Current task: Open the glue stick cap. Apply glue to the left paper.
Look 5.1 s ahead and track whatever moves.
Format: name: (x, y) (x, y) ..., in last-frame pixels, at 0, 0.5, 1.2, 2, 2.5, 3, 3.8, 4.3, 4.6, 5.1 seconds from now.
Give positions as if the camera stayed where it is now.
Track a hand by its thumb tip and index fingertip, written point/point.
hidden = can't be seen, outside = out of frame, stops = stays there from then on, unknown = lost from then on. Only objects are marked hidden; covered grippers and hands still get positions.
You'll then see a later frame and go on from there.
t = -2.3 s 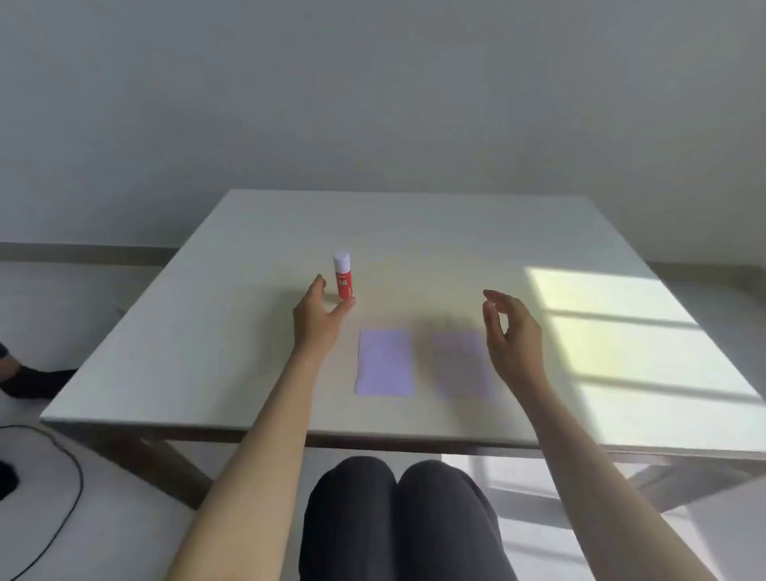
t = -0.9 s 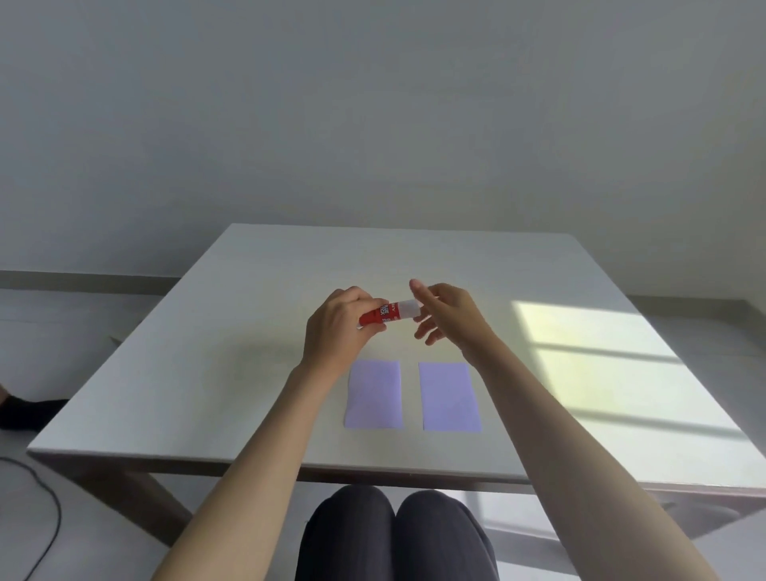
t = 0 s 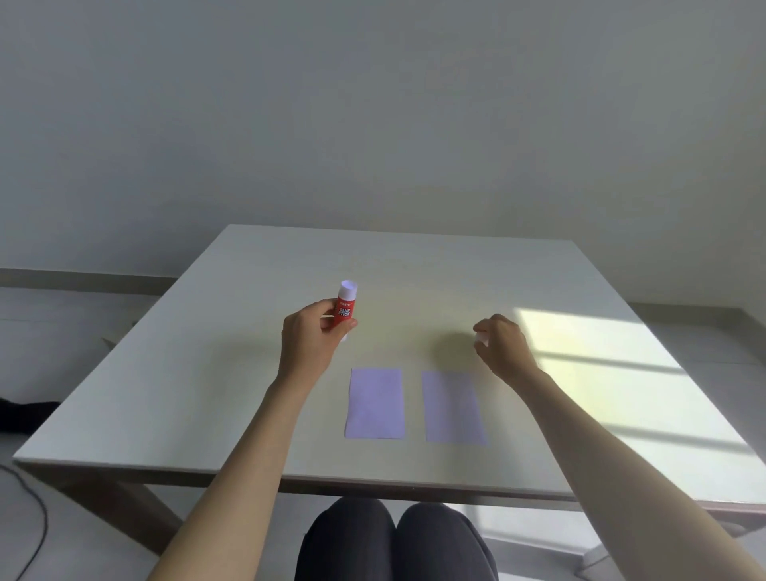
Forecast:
red glue stick: (345, 309) (375, 300) (388, 302) (393, 305) (390, 309) (401, 308) (387, 357) (390, 367) (376, 395) (388, 398)
left hand: (350, 321)/(348, 315) (387, 302)/(379, 299) (401, 301)/(401, 299) (406, 305)/(404, 300) (401, 312)/(401, 302) (415, 313)/(417, 302) (362, 419)/(371, 364) stops
right hand: (486, 339)/(478, 331) (387, 326)/(394, 315) (412, 318)/(403, 329) (414, 321)/(404, 328) (422, 314)/(405, 352) (421, 313)/(394, 317) (378, 359)/(378, 361) (382, 369)/(383, 371) (364, 401)/(369, 401) (376, 404)/(377, 404)

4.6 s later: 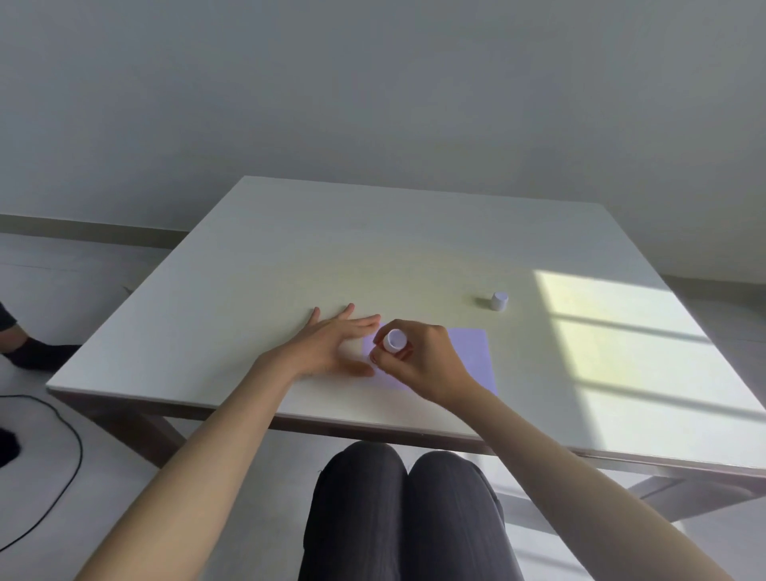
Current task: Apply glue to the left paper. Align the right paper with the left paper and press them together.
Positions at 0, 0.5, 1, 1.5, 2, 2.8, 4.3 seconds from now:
red glue stick: (391, 345) (403, 349) (412, 352) (427, 348) (414, 336) (444, 320) (344, 274)
left hand: (376, 371)/(383, 317) (375, 370)/(380, 318) (375, 371)/(380, 319) (374, 370)/(379, 320) (375, 370)/(380, 318) (372, 361)/(377, 320) (347, 273)/(349, 285)
right hand: (379, 351)/(384, 350) (390, 354)/(392, 354) (398, 358)/(400, 357) (414, 355)/(416, 353) (403, 340)/(405, 339) (455, 323)/(454, 325) (381, 376)/(383, 352)

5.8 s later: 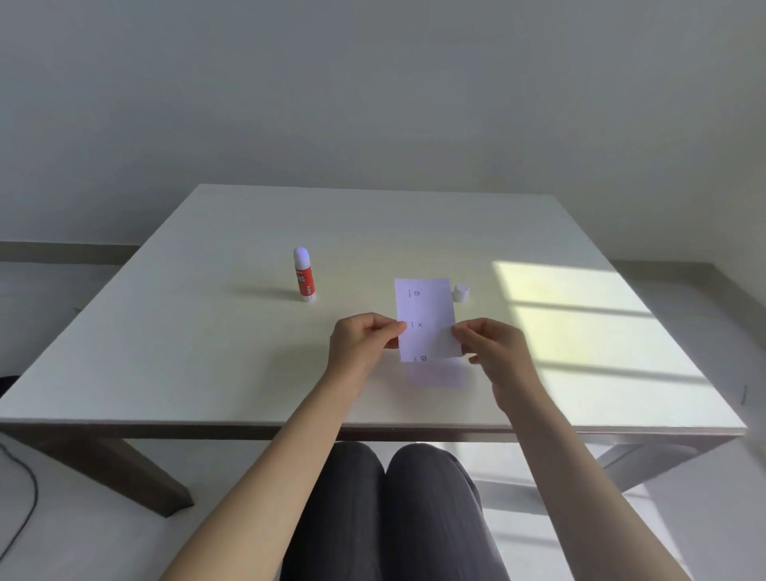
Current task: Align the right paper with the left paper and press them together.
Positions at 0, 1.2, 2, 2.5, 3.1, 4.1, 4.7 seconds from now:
purple paper sheet: (427, 320) (433, 349) (391, 349) (385, 346) stops
left hand: (404, 325)/(401, 331) (410, 349)/(402, 357) (377, 367)/(376, 320) stops
right hand: (454, 332)/(454, 338) (463, 362)/(462, 368) (415, 354)/(399, 326) (396, 342)/(388, 310) (388, 373)/(372, 336) (405, 384)/(376, 350) (423, 345)/(403, 312)

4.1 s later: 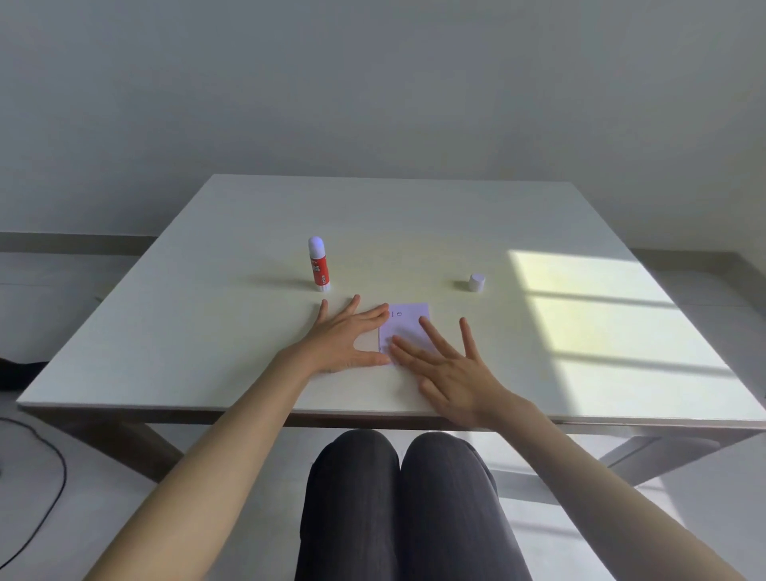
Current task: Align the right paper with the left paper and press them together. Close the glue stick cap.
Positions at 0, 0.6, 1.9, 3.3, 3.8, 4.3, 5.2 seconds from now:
red glue stick: (320, 265) (320, 265) (320, 265) (370, 261) (380, 267) (376, 269) (371, 270)
left hand: (390, 356)/(389, 307) (389, 356)/(388, 307) (388, 356)/(387, 307) (365, 257)/(375, 247) (379, 260)/(388, 256) (378, 264)/(383, 261) (371, 264)/(374, 260)
right hand: (420, 373)/(391, 339) (438, 335)/(417, 301) (435, 349)/(414, 312) (416, 268)/(389, 296) (386, 296)/(408, 286) (385, 305)/(399, 297) (386, 293)/(391, 298)

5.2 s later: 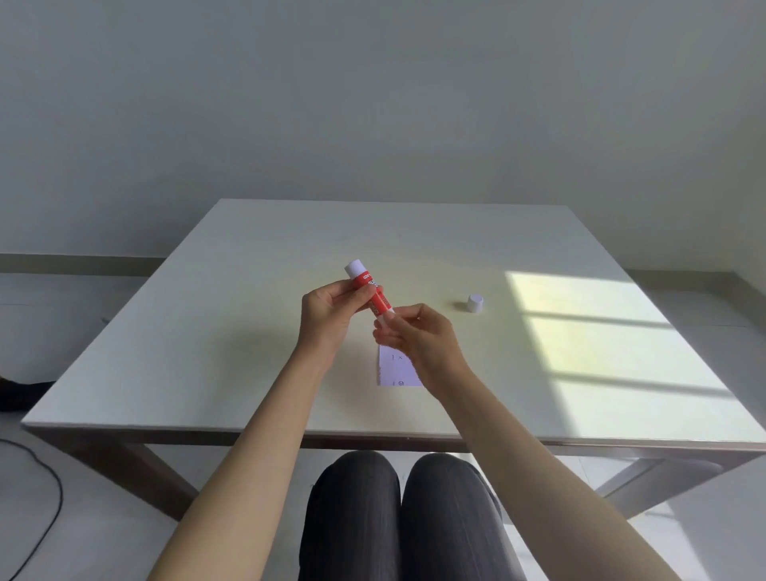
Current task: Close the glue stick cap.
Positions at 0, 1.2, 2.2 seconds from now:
red glue stick: (371, 292) (372, 304) (380, 314)
white glue stick cap: (475, 303) (410, 293) (406, 312)
left hand: (371, 286)/(374, 283) (384, 316)/(378, 298) (391, 324)/(387, 307)
right hand: (385, 314)/(390, 319) (412, 304)/(411, 286) (403, 291)/(421, 326)

